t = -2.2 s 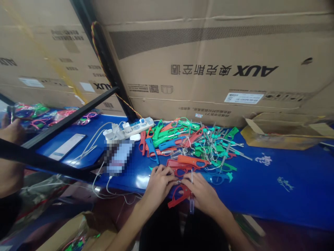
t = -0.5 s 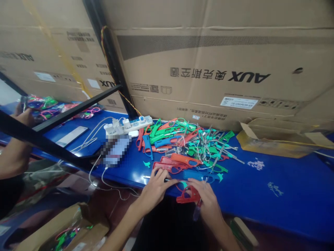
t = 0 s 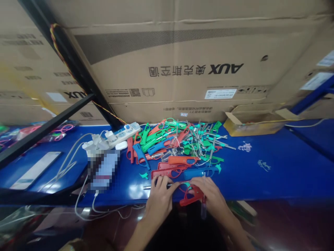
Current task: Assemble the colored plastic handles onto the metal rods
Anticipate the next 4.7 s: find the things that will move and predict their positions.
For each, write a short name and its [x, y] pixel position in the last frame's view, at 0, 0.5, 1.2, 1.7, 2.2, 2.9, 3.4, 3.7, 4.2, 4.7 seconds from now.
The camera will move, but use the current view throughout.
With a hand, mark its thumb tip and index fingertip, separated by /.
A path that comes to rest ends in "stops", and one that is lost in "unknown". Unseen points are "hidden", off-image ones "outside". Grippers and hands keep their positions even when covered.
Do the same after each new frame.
red plastic handle cover: [192, 197] [190, 200] [218, 173] [196, 178] [188, 188] [182, 186] [179, 192] [183, 194] [181, 193] [178, 196]
small clear-handled screwdriver: [204, 206] [201, 207] [224, 192] [207, 192] [203, 203] [196, 198] [194, 208] [199, 213] [195, 211] [190, 210]
left hand: [168, 190]/[181, 182] [168, 189]/[183, 182] [171, 187]/[181, 180] [173, 186]/[178, 180] [172, 186]/[177, 180] [171, 185]/[174, 185] [170, 187]/[177, 182] stops
right hand: [191, 190]/[188, 184] [196, 190]/[189, 186] [210, 177]/[214, 166] [198, 184]/[195, 170] [192, 197]/[187, 183] [184, 195]/[181, 182] [182, 200]/[177, 184] [188, 199]/[182, 187] [188, 194]/[181, 189] [190, 191]/[180, 192]

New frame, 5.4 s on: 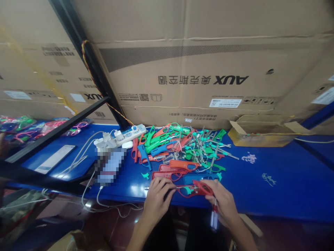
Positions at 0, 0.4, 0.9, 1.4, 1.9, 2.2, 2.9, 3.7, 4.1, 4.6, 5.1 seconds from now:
red plastic handle cover: [204, 188] [191, 190] [185, 190] [189, 191] [188, 191] [188, 191] [203, 187] [201, 188] [200, 188] [200, 188] [195, 188]
small clear-handled screwdriver: [214, 213] [206, 206] [195, 206] [199, 207] [201, 207] [201, 208] [216, 206] [213, 206] [213, 205] [212, 205] [209, 206]
left hand: [174, 189]/[177, 189] [174, 188]/[176, 185] [172, 189]/[177, 184] [174, 188]/[178, 184] [175, 189]/[178, 184] [174, 188]/[178, 184] [177, 194]/[180, 187] stops
right hand: [204, 195]/[200, 182] [195, 197]/[191, 181] [189, 197]/[186, 185] [191, 196]/[190, 187] [193, 196]/[190, 186] [193, 196]/[191, 186] [205, 188]/[203, 181] [202, 188]/[200, 183] [202, 189]/[200, 183] [203, 189]/[200, 183] [199, 191]/[197, 184]

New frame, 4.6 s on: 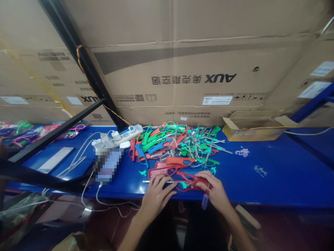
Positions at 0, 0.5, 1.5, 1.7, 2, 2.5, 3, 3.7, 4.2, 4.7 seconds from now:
red lighter body with metal rod: [182, 186] [181, 186] [182, 186] [182, 185] [181, 186] [181, 186] [179, 187] [192, 197] [184, 195] [181, 201]
red plastic handle cover: [195, 181] [190, 182] [186, 186] [186, 185] [186, 186] [186, 187] [184, 187] [194, 200] [186, 200] [183, 206]
small clear-handled screwdriver: [206, 197] [203, 198] [198, 200] [197, 199] [197, 200] [196, 201] [192, 204] [211, 225] [198, 228] [198, 236]
left hand: [175, 190]/[178, 183] [175, 190]/[178, 182] [171, 183]/[173, 180] [171, 183]/[173, 180] [171, 183]/[174, 179] [171, 183]/[174, 180] [170, 183]/[173, 182] [187, 189]/[192, 190] [174, 172]/[181, 169] [181, 183]/[190, 186]
right hand: [197, 182]/[195, 177] [194, 185]/[193, 179] [189, 189]/[188, 182] [189, 188]/[188, 181] [189, 189]/[187, 182] [188, 191]/[187, 183] [186, 192]/[185, 184] [188, 202]/[186, 212] [185, 204]/[180, 210] [177, 207]/[175, 217]

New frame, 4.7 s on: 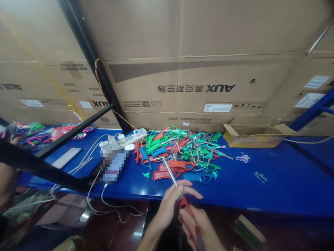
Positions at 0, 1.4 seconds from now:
red lighter body with metal rod: [183, 202] [170, 203]
red plastic handle cover: [185, 206] [172, 207]
small clear-handled screwdriver: [199, 236] [175, 236]
left hand: [183, 183]/[192, 187] [167, 183]/[181, 192]
right hand: [180, 207]/[176, 218] [168, 210]/[170, 212]

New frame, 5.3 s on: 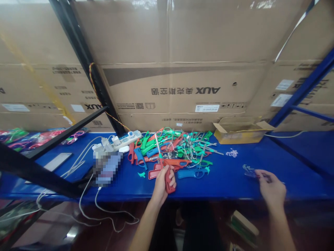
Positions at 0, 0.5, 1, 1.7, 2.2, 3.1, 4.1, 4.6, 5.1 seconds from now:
small clear-handled screwdriver: hidden [176, 199] [178, 195] [178, 196] [176, 195] [194, 176] [192, 176] [190, 178] [182, 178]
left hand: [171, 164]/[173, 168] [167, 162]/[169, 164] [167, 162]/[168, 164] [167, 163]/[169, 163] [167, 163]/[169, 163] [164, 162]/[167, 167] stops

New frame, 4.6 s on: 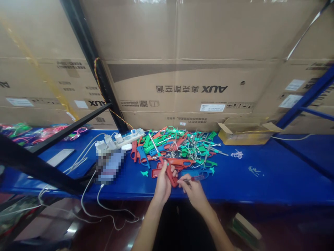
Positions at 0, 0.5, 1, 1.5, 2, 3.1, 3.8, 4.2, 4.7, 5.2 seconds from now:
small clear-handled screwdriver: [194, 178] [187, 177] [184, 170] [185, 174] [187, 175] [183, 169] [183, 165] [196, 164] [194, 167] [194, 167]
left hand: [168, 160]/[171, 166] [168, 160]/[171, 167] [169, 160]/[173, 166] [169, 160]/[173, 166] [165, 160]/[171, 165] [183, 173]/[175, 170] [185, 172]/[177, 174] [175, 163]/[170, 169] [168, 160]/[166, 170] [169, 161]/[166, 170]
right hand: [179, 179]/[179, 186] [177, 179]/[175, 174] [178, 178]/[184, 161] [177, 179]/[178, 179] [177, 178]/[175, 184] [178, 175]/[175, 181] [180, 167]/[180, 158] [191, 167]/[196, 157] [191, 169]/[195, 161] [189, 171]/[194, 162]

